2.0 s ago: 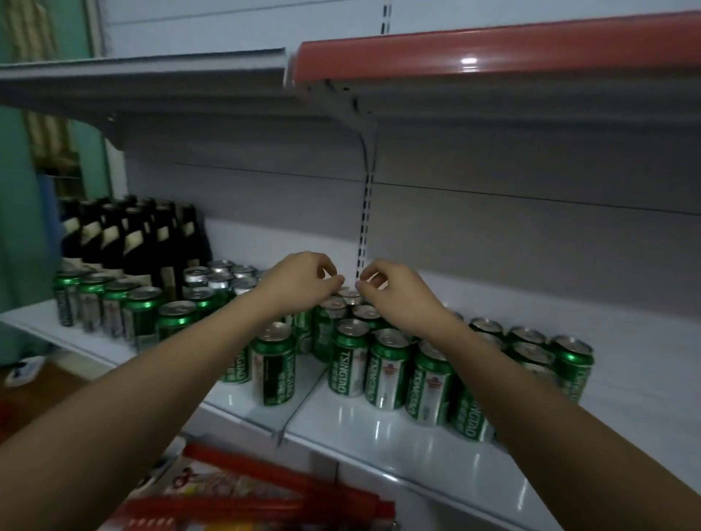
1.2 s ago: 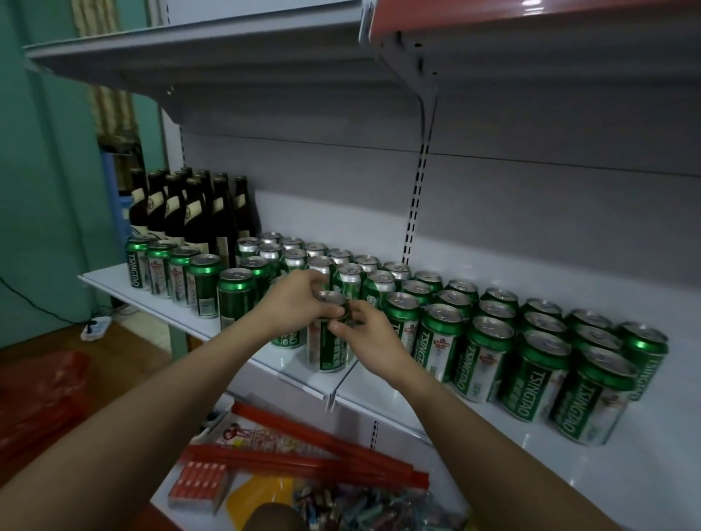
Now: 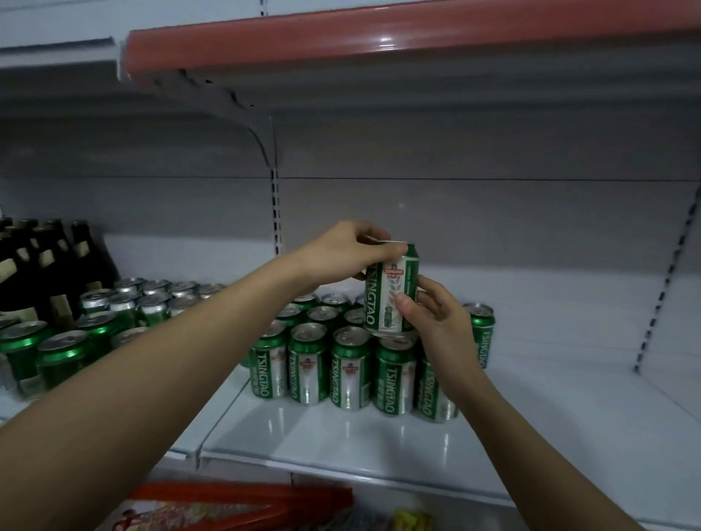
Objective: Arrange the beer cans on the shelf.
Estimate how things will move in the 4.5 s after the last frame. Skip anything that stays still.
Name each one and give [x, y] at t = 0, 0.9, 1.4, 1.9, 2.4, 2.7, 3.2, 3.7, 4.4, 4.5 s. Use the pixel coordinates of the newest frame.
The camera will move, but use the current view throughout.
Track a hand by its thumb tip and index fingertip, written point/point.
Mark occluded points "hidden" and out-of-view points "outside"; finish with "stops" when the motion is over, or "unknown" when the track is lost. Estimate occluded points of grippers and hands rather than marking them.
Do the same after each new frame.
green Tsingtao beer can: [391, 288] [510, 341] [486, 355] [481, 349] stops
green Tsingtao beer can: [129, 338] [129, 338] [129, 338] [129, 338] [129, 338] [129, 338] [111, 376] [115, 365] [183, 312] [209, 309]
left hand: [402, 244]/[393, 242] [536, 320]/[505, 310] [502, 342]/[468, 322] [476, 309]/[456, 304] [360, 290]/[347, 280] [243, 295]/[239, 286] [157, 336]/[148, 314] [157, 332]/[137, 315] [218, 258]/[200, 259] [245, 266]/[227, 259]
right hand: [398, 296]/[401, 275] [503, 353]/[516, 333] [478, 373]/[492, 349] [514, 323]/[511, 323] [364, 282]/[363, 286] [241, 299]/[241, 299] [144, 372]/[165, 345] [139, 375]/[159, 343] [204, 334]/[226, 296] [226, 335]/[249, 297]

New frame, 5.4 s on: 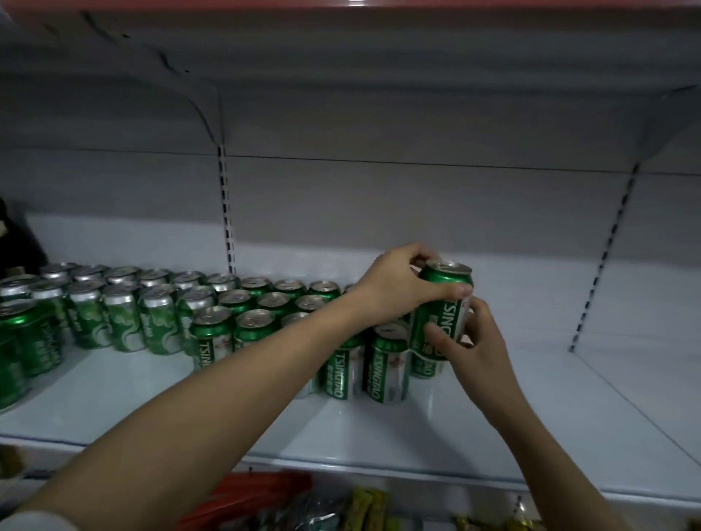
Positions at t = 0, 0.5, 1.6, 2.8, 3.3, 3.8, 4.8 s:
green Tsingtao beer can: [441, 310] [439, 366] stops
green Tsingtao beer can: outside outside outside outside [2, 362] [93, 297] [307, 276]
left hand: [468, 288]/[445, 267] [461, 358]/[440, 332] [404, 305]/[385, 291] outside outside [39, 259]/[72, 266] [291, 236]/[310, 246]
right hand: [426, 326]/[443, 299] [422, 383]/[443, 353] [478, 324]/[469, 324] outside/[38, 332] outside/[17, 336] [104, 296]/[119, 272] [324, 254]/[330, 238]

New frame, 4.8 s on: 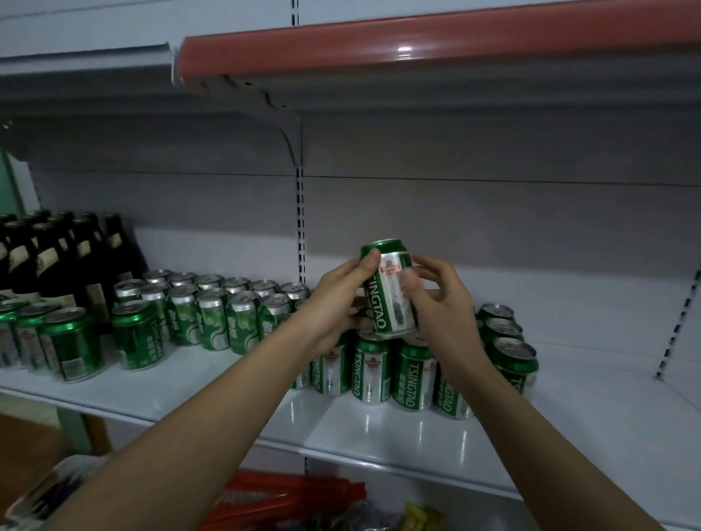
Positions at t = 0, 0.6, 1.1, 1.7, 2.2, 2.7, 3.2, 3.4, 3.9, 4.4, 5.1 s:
green Tsingtao beer can: [390, 288] [494, 277] [569, 286] [543, 334] [539, 338] [540, 330] stops
green Tsingtao beer can: [138, 334] [138, 334] [138, 334] [138, 334] [138, 334] [138, 334] [138, 334] [138, 334] [138, 334] [134, 333] [156, 318]
left hand: [380, 252]/[390, 260] [472, 240]/[479, 248] [578, 265]/[555, 256] [547, 325]/[536, 316] [545, 323]/[524, 312] [500, 291]/[481, 289] [383, 280]/[363, 272] [313, 275]/[300, 271] [141, 302]/[128, 286] [131, 330]/[111, 318] [138, 312]/[153, 307]
right hand: [409, 268]/[411, 253] [482, 285]/[504, 263] [535, 299]/[571, 273] [525, 345]/[554, 331] [526, 343]/[547, 333] [532, 296]/[531, 305] [380, 275]/[384, 270] [310, 272]/[317, 268] [167, 312]/[172, 311] [144, 345]/[159, 315] [175, 317]/[172, 295]

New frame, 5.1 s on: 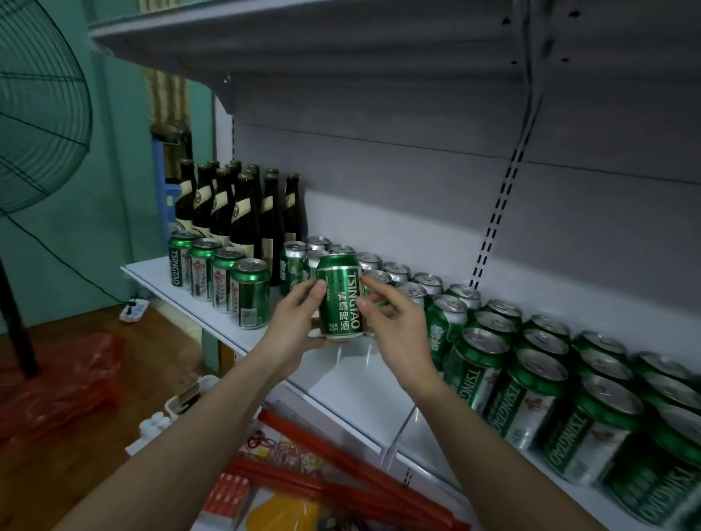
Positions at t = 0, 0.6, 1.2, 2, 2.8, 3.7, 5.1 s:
green Tsingtao beer can: [341, 296] [462, 304] outside outside outside outside outside
left hand: [323, 283]/[333, 280] [429, 275]/[445, 283] outside outside outside [688, 334]/[636, 314] [250, 299]/[229, 282]
right hand: [358, 299]/[360, 275] [489, 300]/[484, 273] outside outside outside outside [245, 276]/[265, 263]

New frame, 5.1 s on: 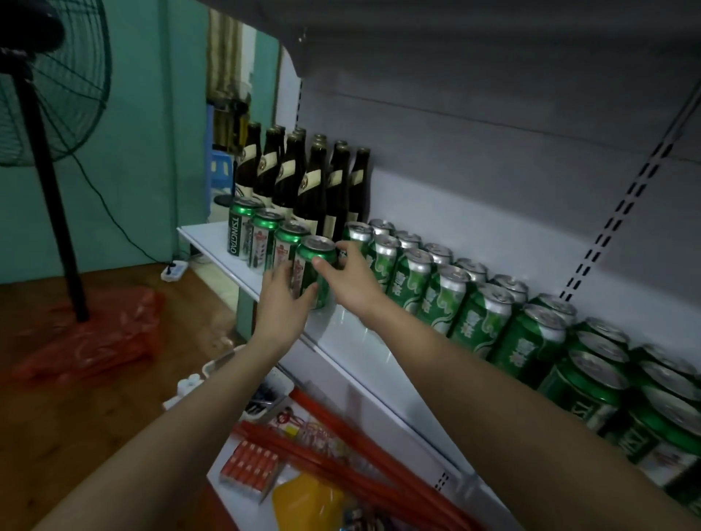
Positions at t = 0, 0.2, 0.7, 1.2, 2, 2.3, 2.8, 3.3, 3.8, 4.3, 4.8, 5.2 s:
green Tsingtao beer can: [314, 272] [316, 272] [362, 285] [473, 350] outside outside hidden outside outside outside stops
left hand: [315, 281]/[293, 259] [315, 282]/[299, 260] [366, 294]/[343, 261] [483, 345]/[466, 302] outside outside unknown
right hand: [314, 255]/[333, 243] [314, 262]/[332, 246] [366, 271]/[379, 256] [481, 321]/[480, 302] outside outside unknown

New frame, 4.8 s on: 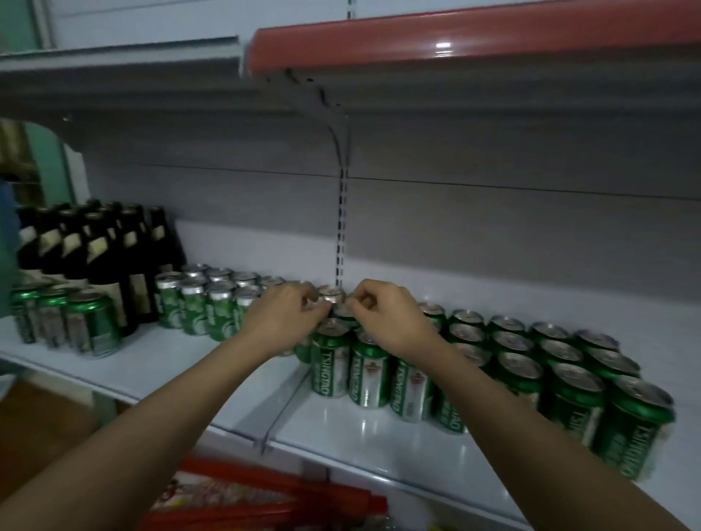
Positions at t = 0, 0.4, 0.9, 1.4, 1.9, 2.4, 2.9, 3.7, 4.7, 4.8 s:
green Tsingtao beer can: [94, 324] [94, 324] [98, 323] [109, 322] [194, 287] [342, 252] [430, 265] [675, 298] [645, 375] [644, 375]
left hand: [331, 300]/[320, 304] [149, 317]/[142, 312] [85, 327]/[60, 310] [96, 326]/[74, 310] [193, 290]/[162, 250] [323, 220]/[325, 205] [423, 226]/[417, 222] outside/[667, 243] [659, 339]/[632, 321] [641, 332]/[618, 317]
right hand: [348, 298]/[350, 310] [185, 321]/[190, 329] [85, 318]/[105, 312] [101, 316]/[117, 306] [201, 272]/[199, 268] [352, 244]/[350, 233] [449, 263]/[435, 252] [675, 312]/[697, 279] [666, 364]/[677, 356] [692, 360]/[694, 350]

